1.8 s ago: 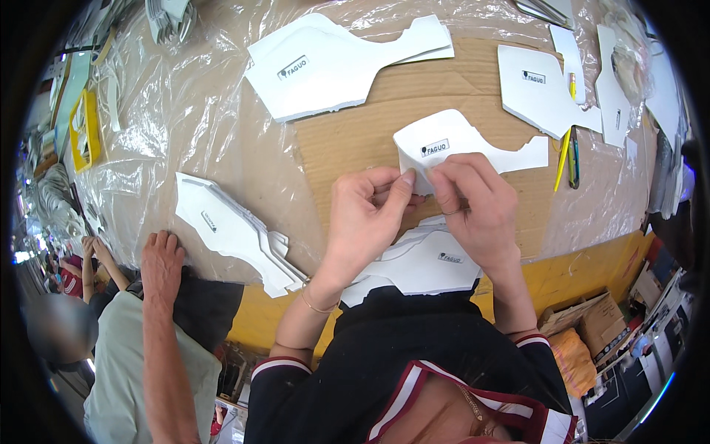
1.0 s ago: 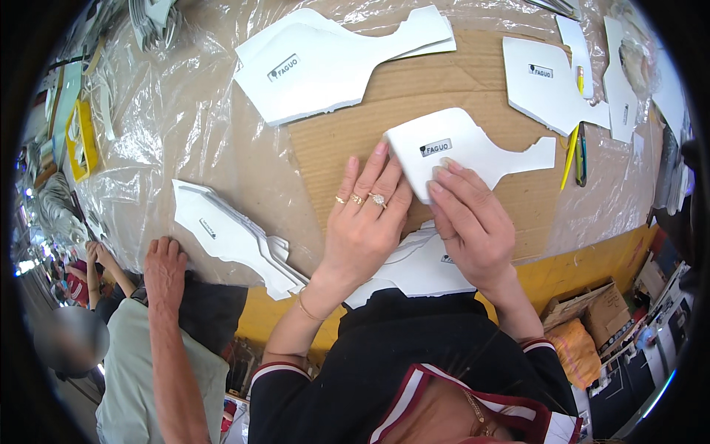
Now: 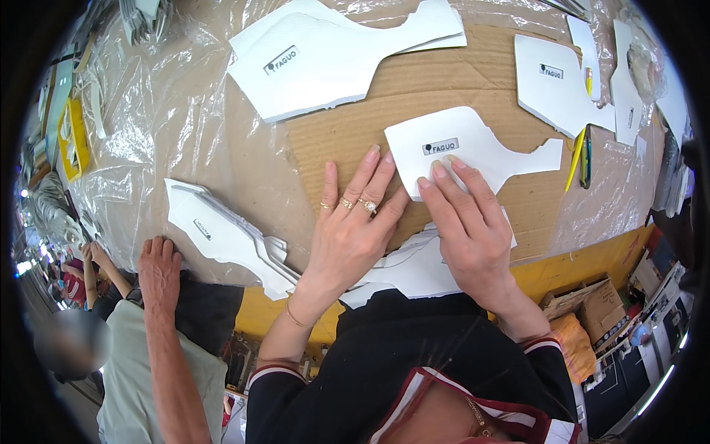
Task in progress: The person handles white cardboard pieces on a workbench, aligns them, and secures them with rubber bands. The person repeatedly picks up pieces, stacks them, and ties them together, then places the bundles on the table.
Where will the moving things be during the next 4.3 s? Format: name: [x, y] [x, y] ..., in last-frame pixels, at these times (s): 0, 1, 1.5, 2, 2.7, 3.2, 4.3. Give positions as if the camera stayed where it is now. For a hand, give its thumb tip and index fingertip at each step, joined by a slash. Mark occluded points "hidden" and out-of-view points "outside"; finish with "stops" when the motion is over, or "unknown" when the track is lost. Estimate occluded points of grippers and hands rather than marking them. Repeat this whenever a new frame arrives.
white FAGUO cut piece: [455, 147] [456, 146] [452, 144] [458, 143] [295, 43] stops
white FAGUO cut piece: [557, 84] [557, 84] [557, 84] [557, 84] [557, 84] [496, 97] [471, 128]
left hand: [390, 212]/[403, 189] [400, 186]/[416, 144] [424, 189]/[414, 144] [423, 186]/[413, 140] [376, 216]/[370, 189] [414, 210]/[419, 188] [441, 183]/[441, 171]
right hand: [434, 210]/[428, 183] [435, 210]/[426, 182] [446, 175]/[461, 117] [471, 177]/[506, 127] [455, 62]/[474, 30] [493, 154]/[495, 138] [470, 180]/[465, 165]

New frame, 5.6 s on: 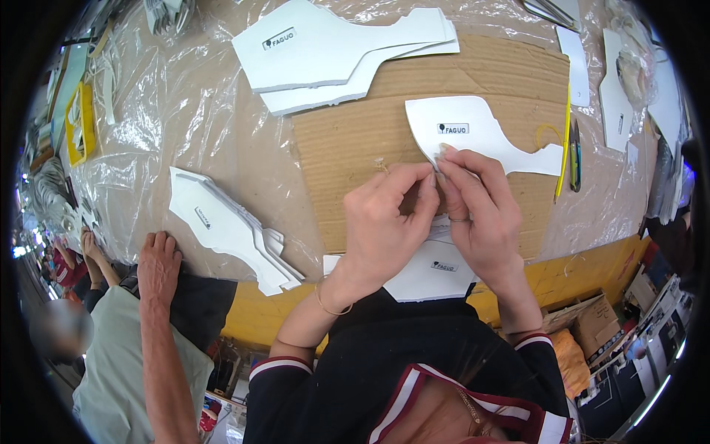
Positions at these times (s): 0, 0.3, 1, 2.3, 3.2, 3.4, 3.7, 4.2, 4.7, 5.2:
white FAGUO cut piece: [464, 133] [463, 133] [464, 142] [459, 147] [457, 149] [457, 149] [456, 148] [456, 147] [458, 144] [451, 142]
left hand: [430, 178]/[428, 172] [436, 182]/[430, 180] [427, 184]/[427, 185] [410, 198]/[418, 174] [407, 206]/[412, 189] [405, 206]/[412, 184] [402, 208]/[412, 184] [399, 214]/[411, 189] [407, 190]/[425, 149] [413, 178]/[420, 137]
right hand: [447, 180]/[444, 163] [450, 177]/[448, 162] [441, 198]/[455, 170] [445, 199]/[445, 176] [446, 204]/[436, 177] [444, 203]/[436, 176] [442, 203]/[435, 174] [435, 203]/[433, 174] [435, 200]/[432, 174] [442, 184]/[458, 134]

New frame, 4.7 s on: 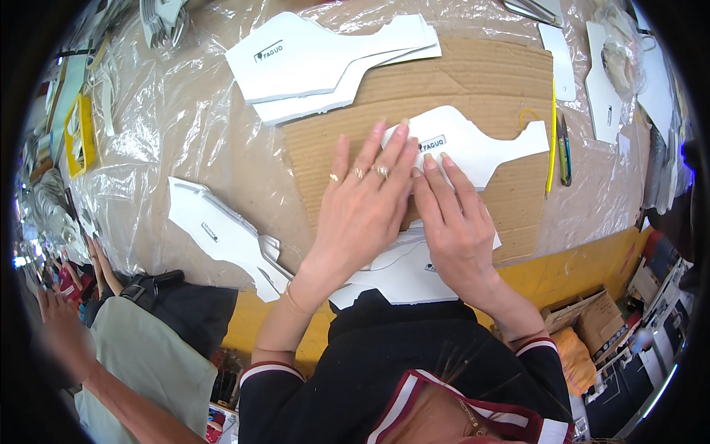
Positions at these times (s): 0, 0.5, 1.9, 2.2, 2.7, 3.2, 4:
white FAGUO cut piece: [446, 145] [439, 145] [352, 117] [339, 140] [407, 190] [405, 192] [293, 58]
left hand: [398, 193]/[414, 152] [404, 181]/[408, 141] [319, 200]/[311, 185] [280, 199]/[231, 148] [350, 222]/[291, 136] [359, 218]/[315, 140] [328, 203]/[305, 164]
right hand: [425, 202]/[421, 176] [432, 186]/[446, 136] [375, 97]/[388, 83] [359, 102]/[364, 97] [446, 169]/[455, 163] [444, 175]/[452, 168] [488, 5]/outside

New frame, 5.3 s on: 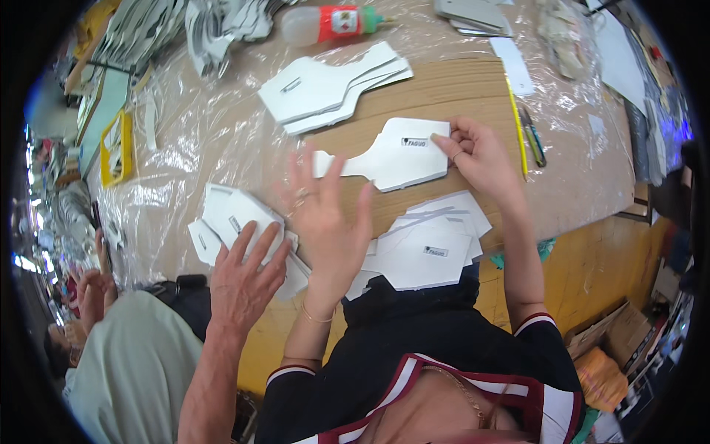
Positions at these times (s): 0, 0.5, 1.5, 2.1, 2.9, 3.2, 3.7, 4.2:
white FAGUO cut piece: [402, 153] [409, 153] [401, 157] [402, 155] [387, 148] [389, 148] [395, 152] [396, 153]
left hand: [372, 189]/[349, 159] [412, 202]/[411, 173] [436, 187]/[436, 170] [441, 181]/[432, 164] [411, 158]/[403, 167] [415, 160]/[407, 168] [397, 154]/[401, 167] [384, 155]/[398, 161]
right hand: [440, 140]/[438, 128] [447, 133]/[452, 129] [454, 144]/[454, 114] [452, 145]/[460, 121] [431, 154]/[441, 131] [420, 164]/[425, 153] [436, 139]/[431, 145] [427, 157]/[431, 162]

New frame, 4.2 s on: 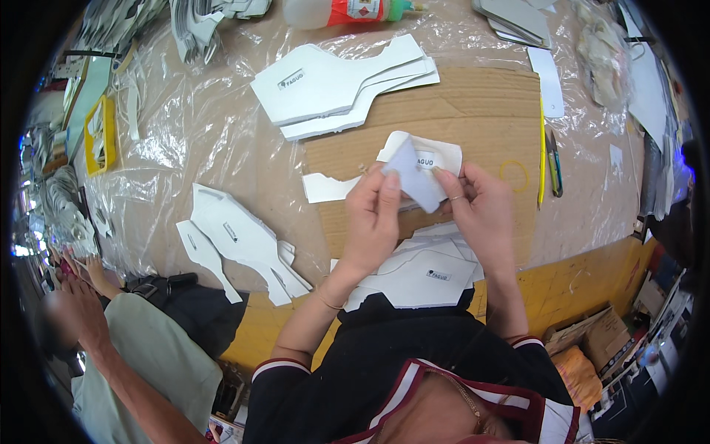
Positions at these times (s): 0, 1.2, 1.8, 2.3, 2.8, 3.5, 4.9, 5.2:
white FAGUO cut piece: [406, 164] [415, 165] [399, 164] [405, 155] [405, 151] [421, 161] [414, 165] [413, 165]
left hand: [396, 175]/[409, 180] [430, 205]/[428, 183] [370, 171]/[379, 175] [425, 191]/[419, 168] [415, 185]/[428, 164] [428, 201]/[433, 174] [414, 206]/[424, 178] [406, 206]/[423, 177]
right hand: [440, 175]/[443, 179] [460, 184]/[468, 145] [437, 169]/[458, 153] [451, 174]/[450, 142] [452, 166]/[453, 144] [462, 185]/[457, 165] [447, 199]/[435, 188] [448, 200]/[440, 193]

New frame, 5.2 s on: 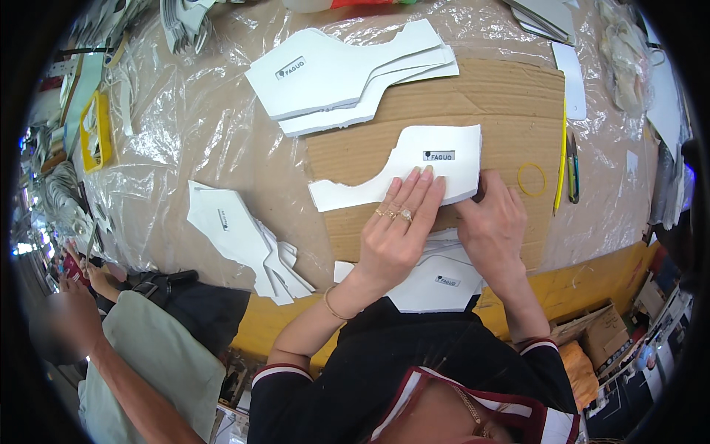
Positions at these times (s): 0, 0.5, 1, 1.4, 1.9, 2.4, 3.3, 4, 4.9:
left hand: [415, 207]/[436, 178] [414, 203]/[436, 177] [416, 202]/[435, 178] [401, 192]/[404, 169] [417, 204]/[434, 176] [416, 206]/[436, 180] [430, 211]/[444, 187] [431, 206]/[442, 185] [430, 202]/[415, 146]
right hand: [461, 201]/[452, 193] [467, 201]/[454, 189] [469, 203]/[457, 190] [466, 192]/[434, 169] [469, 197]/[451, 188] [475, 206]/[468, 189] [481, 178]/[491, 149] [468, 171]/[479, 147] [467, 174]/[466, 140]

